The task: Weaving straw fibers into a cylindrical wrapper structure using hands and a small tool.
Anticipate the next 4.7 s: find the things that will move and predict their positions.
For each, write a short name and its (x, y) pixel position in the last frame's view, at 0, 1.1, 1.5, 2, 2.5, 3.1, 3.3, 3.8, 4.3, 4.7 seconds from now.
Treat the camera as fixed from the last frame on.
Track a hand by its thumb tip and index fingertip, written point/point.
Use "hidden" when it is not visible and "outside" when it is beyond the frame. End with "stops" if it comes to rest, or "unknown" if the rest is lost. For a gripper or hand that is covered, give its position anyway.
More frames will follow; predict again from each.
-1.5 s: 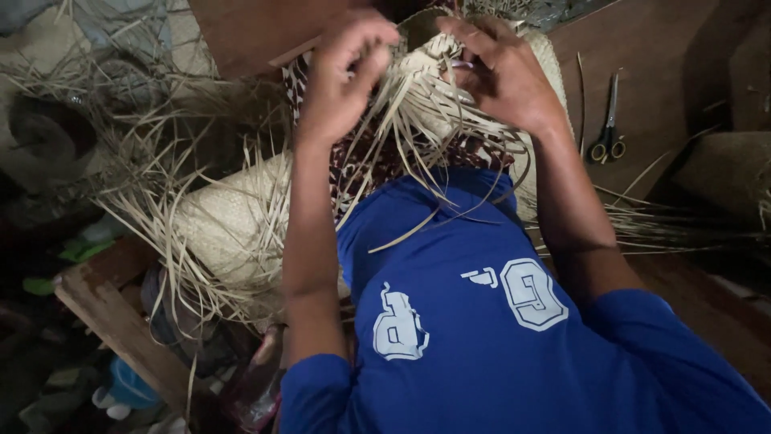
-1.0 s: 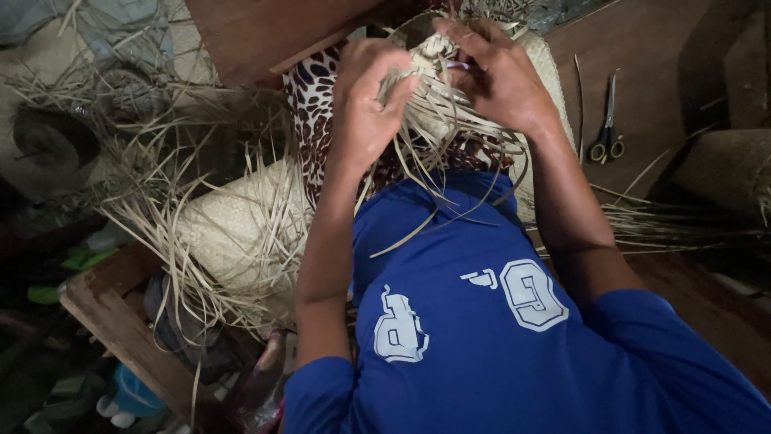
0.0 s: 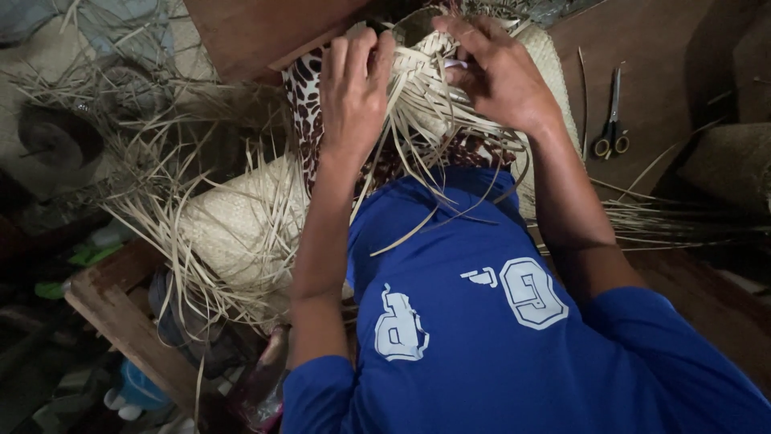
woven straw cylinder with loose strands: (424, 72) (455, 52) (452, 55) (448, 55) stops
scissors with black and yellow handles: (613, 119) (613, 119) (617, 116) (609, 123) (613, 122) (660, 33) hidden (418, 52) (427, 59) (438, 59)
small purple-handled weaving tool: (455, 64) (484, 66) stops
left hand: (387, 50)/(388, 32) (418, 32)/(424, 13) (426, 41)/(429, 21) (425, 44)/(425, 24) (430, 52)/(429, 30) (437, 57)/(433, 30) (431, 55)/(432, 30) (431, 53)/(436, 38) (438, 57)/(443, 42) (440, 58)/(445, 46)
right hand: (446, 78)/(437, 20) (607, 128)/(614, 119) (600, 142)/(623, 127) (612, 148)/(622, 139) (611, 141)/(624, 130) (652, 76)/(676, 48) (560, 115)/(565, 51) (471, 127)/(482, 72) (475, 120)/(480, 75) (475, 120)/(480, 74)

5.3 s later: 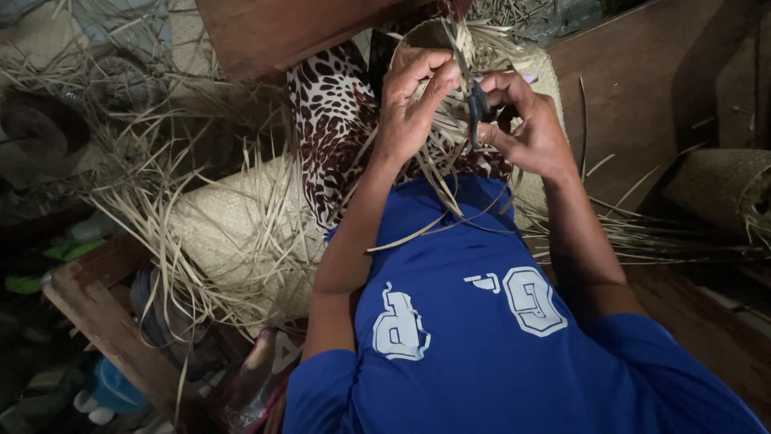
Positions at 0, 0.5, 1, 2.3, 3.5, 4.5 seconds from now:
scissors with black and yellow handles: (471, 84) (481, 78) (602, 118) stops
small purple-handled weaving tool: (528, 80) (528, 80) (528, 80) (508, 68) (488, 74) (477, 66)
left hand: (454, 77)/(459, 66) (454, 75)/(456, 65) (449, 74)/(441, 56) (410, 59)/(412, 40) (428, 83)/(433, 63) (426, 61)/(416, 36)
right hand: (472, 134)/(483, 88) (478, 119)/(487, 94) (589, 130)/(607, 127) (477, 80)/(478, 68) (471, 82)/(477, 67) (476, 71)/(464, 53)

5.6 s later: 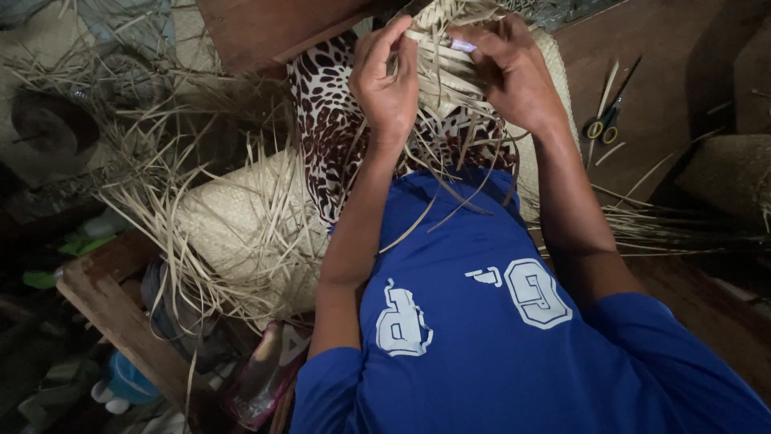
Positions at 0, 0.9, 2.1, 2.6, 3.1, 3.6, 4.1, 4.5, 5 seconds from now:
small purple-handled weaving tool: (464, 47) (471, 46) (462, 50) (463, 52) (471, 77) (467, 36) (470, 25) (489, 30) (487, 57)
left hand: (412, 40)/(404, 19) (411, 41)/(403, 19) (403, 48)/(402, 35) (404, 48)/(408, 41) (425, 66)/(428, 33) (421, 58)/(417, 27) (415, 52)/(412, 22) (431, 51)/(427, 34) (416, 34)/(406, 35)
right hand: (481, 62)/(451, 35) (478, 59)/(460, 30) (471, 61)/(454, 36) (471, 64)/(458, 44) (463, 86)/(457, 58) (451, 48)/(446, 29) (445, 43)/(446, 28) (450, 37)/(448, 45) (452, 54)/(455, 68)

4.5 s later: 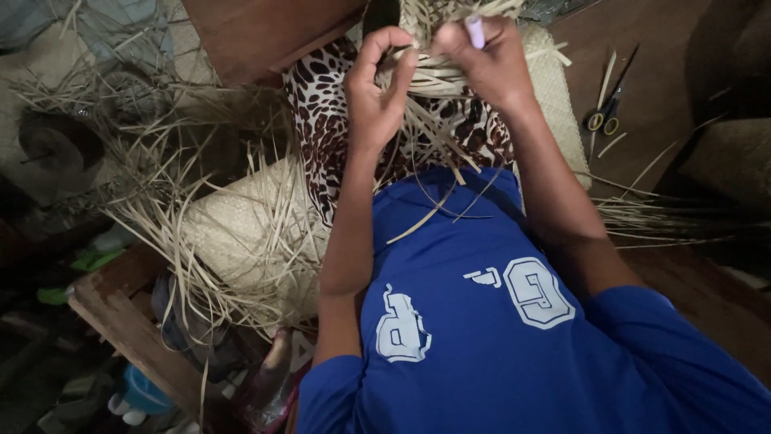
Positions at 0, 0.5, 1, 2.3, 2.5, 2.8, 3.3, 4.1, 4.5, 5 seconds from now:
woven straw cylinder with loose strands: (426, 51) (422, 54) (425, 54) (445, 33) (444, 35) (445, 39) (442, 42) (441, 42) (443, 41) (454, 44)
small purple-handled weaving tool: (476, 31) (475, 59) (463, 50) (502, 92) (507, 91) (514, 87) (525, 78) (520, 74) (508, 69) (557, 24)
left hand: (418, 56)/(413, 39) (403, 40)/(393, 41) (410, 40)/(398, 44) (393, 76)/(363, 78) (395, 77)/(364, 79) (399, 82)/(367, 84) (397, 86)/(366, 87) (396, 78)/(365, 80) (405, 77)/(376, 78) (411, 81)/(380, 76)
right hand: (437, 41)/(436, 48) (440, 57)/(443, 70) (435, 61)/(435, 49) (452, 92)/(472, 59) (454, 92)/(475, 63) (456, 94)/(486, 53) (464, 83)/(495, 66) (459, 86)/(483, 57) (450, 80)/(476, 64) (485, 29)/(513, 40)

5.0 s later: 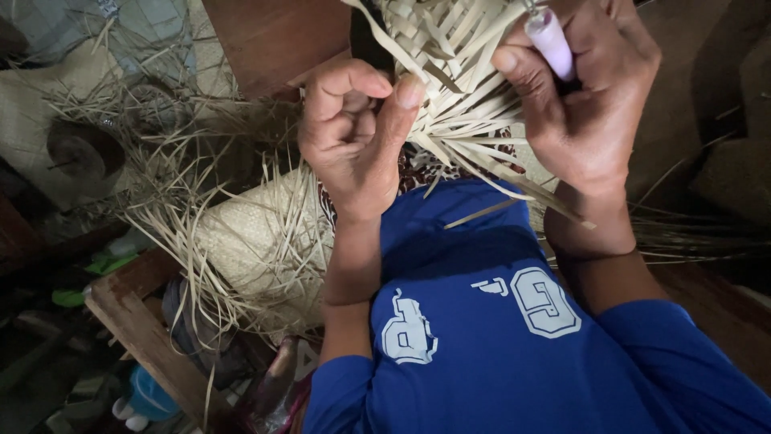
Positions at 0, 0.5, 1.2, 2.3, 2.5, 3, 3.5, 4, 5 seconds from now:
woven straw cylinder with loose strands: (453, 60) (444, 77) (432, 90) (430, 96) (432, 95) (441, 101) (439, 97) (436, 92) (427, 92)
small purple-handled weaving tool: (549, 42) (513, 60) (472, 73) (448, 86) (451, 90) (456, 93) (449, 90) (445, 84) (441, 80)
left hand: (413, 93)/(384, 89) (414, 87)/(393, 72) (420, 94)/(406, 73) (422, 76)/(419, 86) (422, 75)/(422, 83) (435, 79)/(428, 99) (441, 62)/(419, 90) (428, 50)/(421, 82) (386, 73)/(391, 51)
right hand: (483, 47)/(508, 57) (477, 75)/(490, 75) (453, 93)/(455, 93) (456, 95)/(444, 80) (465, 98)/(451, 86) (464, 100)/(455, 89) (462, 103)/(453, 81) (465, 103)/(443, 72) (468, 100)/(440, 64)

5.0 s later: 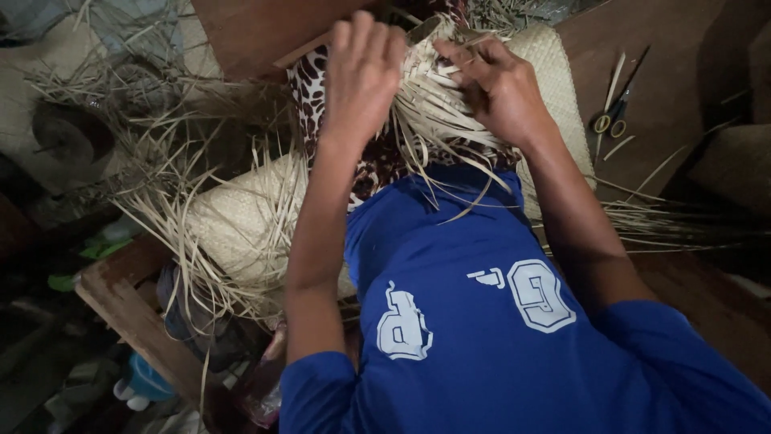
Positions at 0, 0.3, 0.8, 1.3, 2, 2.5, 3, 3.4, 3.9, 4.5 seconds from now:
woven straw cylinder with loose strands: (426, 72) (423, 71) (426, 72) (422, 72) (426, 73) (429, 74) (436, 70) stops
left hand: (384, 52)/(389, 28) (301, 24)/(298, 13) (390, 61)/(406, 34) (348, 64)/(355, 47) (397, 73)/(396, 61) (404, 58)/(403, 49) (403, 62)/(399, 54) (408, 59)/(402, 54) stops
right hand: (470, 82)/(440, 42) (468, 82)/(441, 43) (462, 82)/(440, 43) (464, 82)/(438, 45) (464, 83)/(436, 45) (457, 73)/(440, 37) (462, 70)/(441, 38) (474, 74)/(442, 42) (491, 84)/(445, 41) (496, 80)/(441, 41)

